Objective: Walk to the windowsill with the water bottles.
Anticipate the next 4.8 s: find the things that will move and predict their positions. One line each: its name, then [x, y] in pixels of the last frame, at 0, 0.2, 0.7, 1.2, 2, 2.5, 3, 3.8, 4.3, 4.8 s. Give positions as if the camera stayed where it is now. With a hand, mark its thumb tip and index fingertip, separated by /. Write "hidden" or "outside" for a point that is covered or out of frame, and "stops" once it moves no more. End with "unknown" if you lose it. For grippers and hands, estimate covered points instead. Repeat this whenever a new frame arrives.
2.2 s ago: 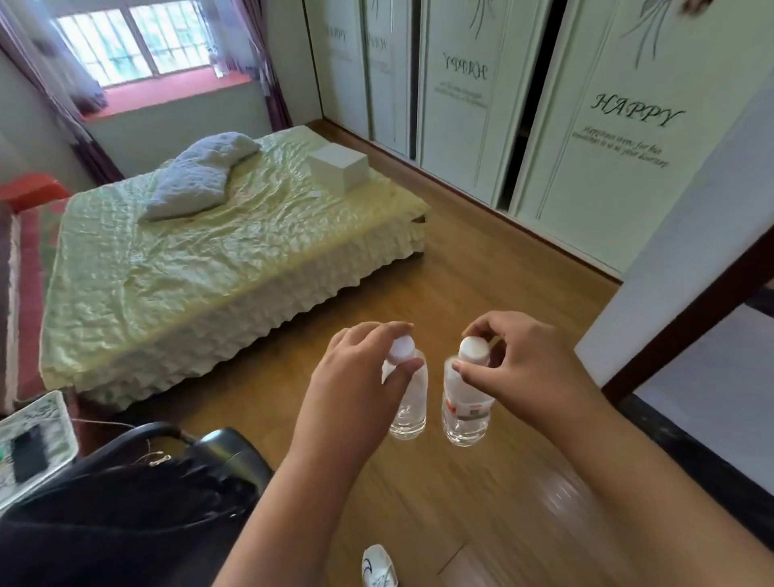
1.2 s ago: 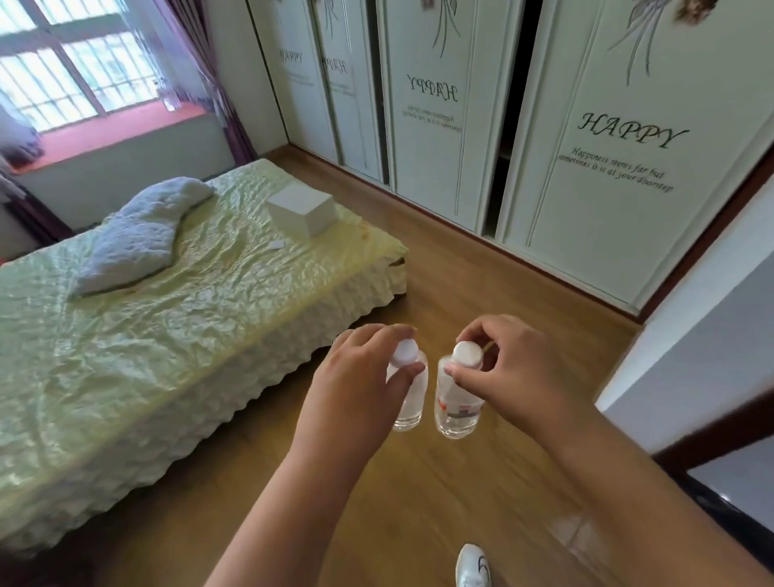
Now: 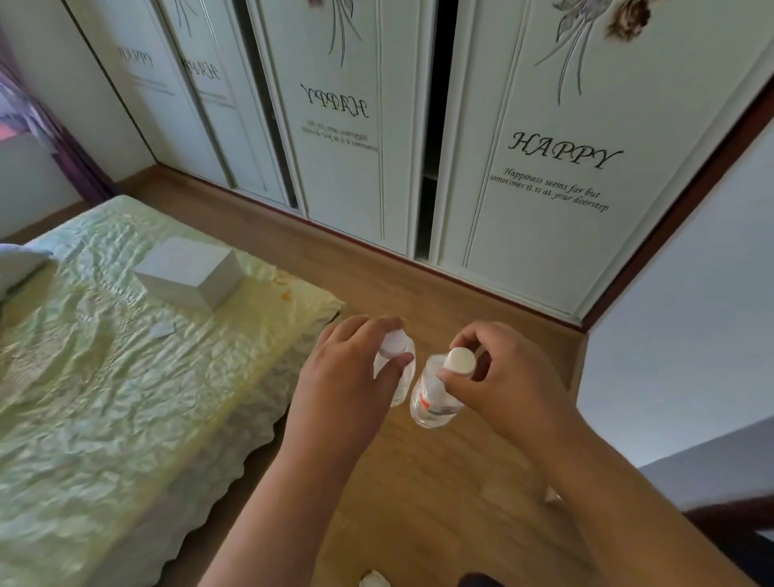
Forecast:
clear water bottle with white cap: [395, 367] [375, 350] [359, 244] [376, 173] [361, 102] [347, 86] [328, 72] [257, 58] [220, 60] [192, 42]
clear water bottle with red label: [440, 389] [424, 365] [396, 246] [411, 172] [386, 109] [366, 88] [345, 69] [271, 54] [239, 58] [206, 35]
left hand: [405, 354]/[401, 318] [386, 325]/[381, 293] [365, 229]/[360, 206] [380, 159]/[372, 139] [367, 93]/[364, 80] [349, 76]/[344, 67] [327, 65]/[318, 54] [256, 52]/[247, 42] [218, 54]/[209, 47] [189, 39]/[177, 30]
right hand: [438, 372]/[455, 354] [416, 338]/[431, 318] [388, 233]/[397, 219] [400, 162]/[405, 148] [383, 102]/[389, 93] [360, 80]/[364, 73] [337, 63]/[338, 57] [264, 50]/[265, 42] [228, 53]/[226, 46] [200, 34]/[197, 25]

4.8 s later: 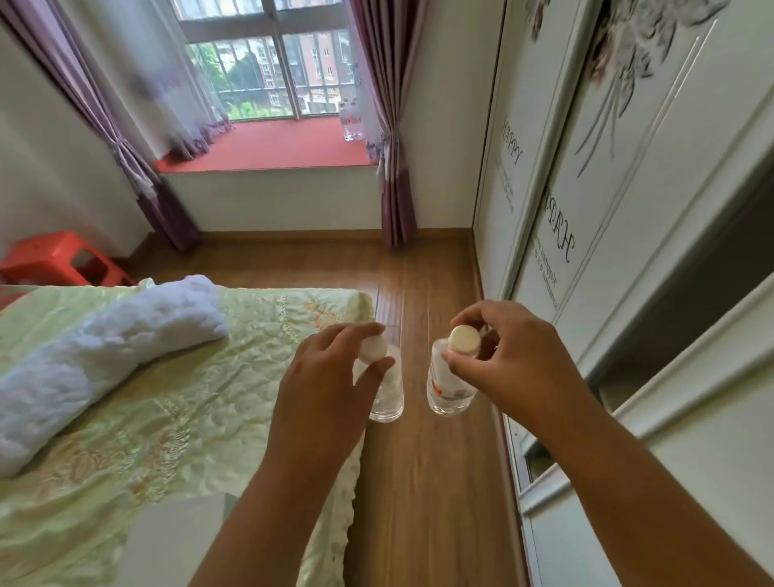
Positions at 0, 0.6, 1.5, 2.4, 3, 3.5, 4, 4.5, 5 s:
clear water bottle with white cap: [382, 380] [423, 285] [344, 222] [366, 147] [395, 132] [367, 112] [336, 110] [321, 94] [330, 74]
clear water bottle with red label: [453, 373] [471, 290] [377, 224] [394, 143] [422, 130] [386, 112] [355, 107] [337, 87] [346, 70]
left hand: [388, 363]/[379, 324] [433, 270]/[431, 242] [355, 210]/[351, 191] [369, 137]/[360, 126] [401, 122]/[397, 109] [372, 106]/[370, 94] [339, 102]/[336, 93] [324, 89]/[319, 80] [330, 68]/[323, 60]
right hand: [441, 357]/[455, 330] [462, 269]/[475, 249] [375, 211]/[383, 198] [383, 137]/[387, 124] [416, 121]/[421, 111] [384, 106]/[389, 98] [350, 98]/[353, 91] [331, 82]/[333, 74] [340, 65]/[340, 58]

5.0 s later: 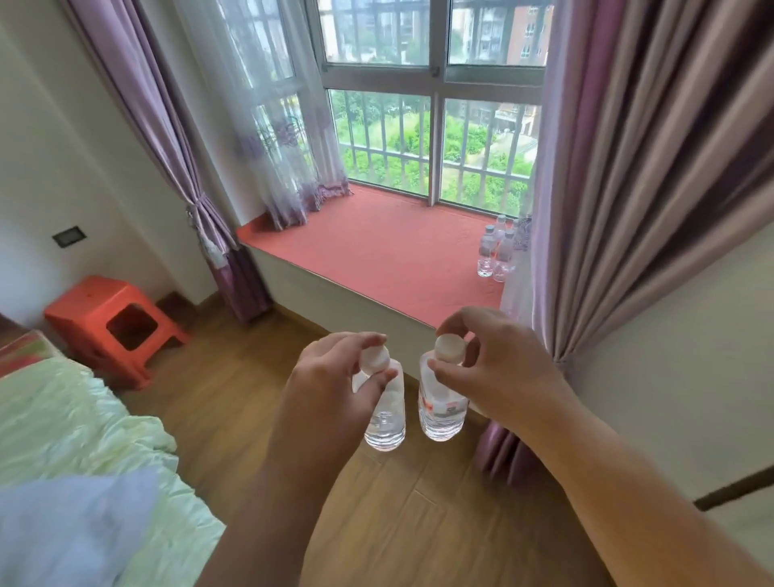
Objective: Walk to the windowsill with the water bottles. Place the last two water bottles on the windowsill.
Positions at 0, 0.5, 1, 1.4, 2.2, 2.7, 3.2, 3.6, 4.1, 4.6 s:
clear water bottle with white cap: [381, 399] [424, 322] [347, 243] [321, 232] [372, 185] [413, 190] [436, 208] [455, 226] [476, 239] [481, 243]
clear water bottle with red label: [444, 391] [476, 326] [382, 252] [353, 237] [399, 189] [435, 192] [463, 215] [482, 232] [493, 246] [495, 251]
left hand: [393, 373]/[384, 338] [436, 304]/[431, 278] [359, 234]/[360, 214] [331, 221]/[331, 206] [376, 184]/[377, 171] [417, 191]/[422, 181] [440, 208]/[446, 200] [457, 227]/[462, 221] [477, 239]/[482, 233] [482, 244]/[487, 238]
right hand: [432, 362]/[442, 342] [465, 302]/[475, 287] [388, 240]/[395, 230] [355, 222]/[361, 212] [399, 183]/[402, 177] [438, 188]/[443, 184] [467, 211]/[473, 205] [485, 231]/[489, 226] [497, 245]/[500, 241] [496, 250]/[501, 247]

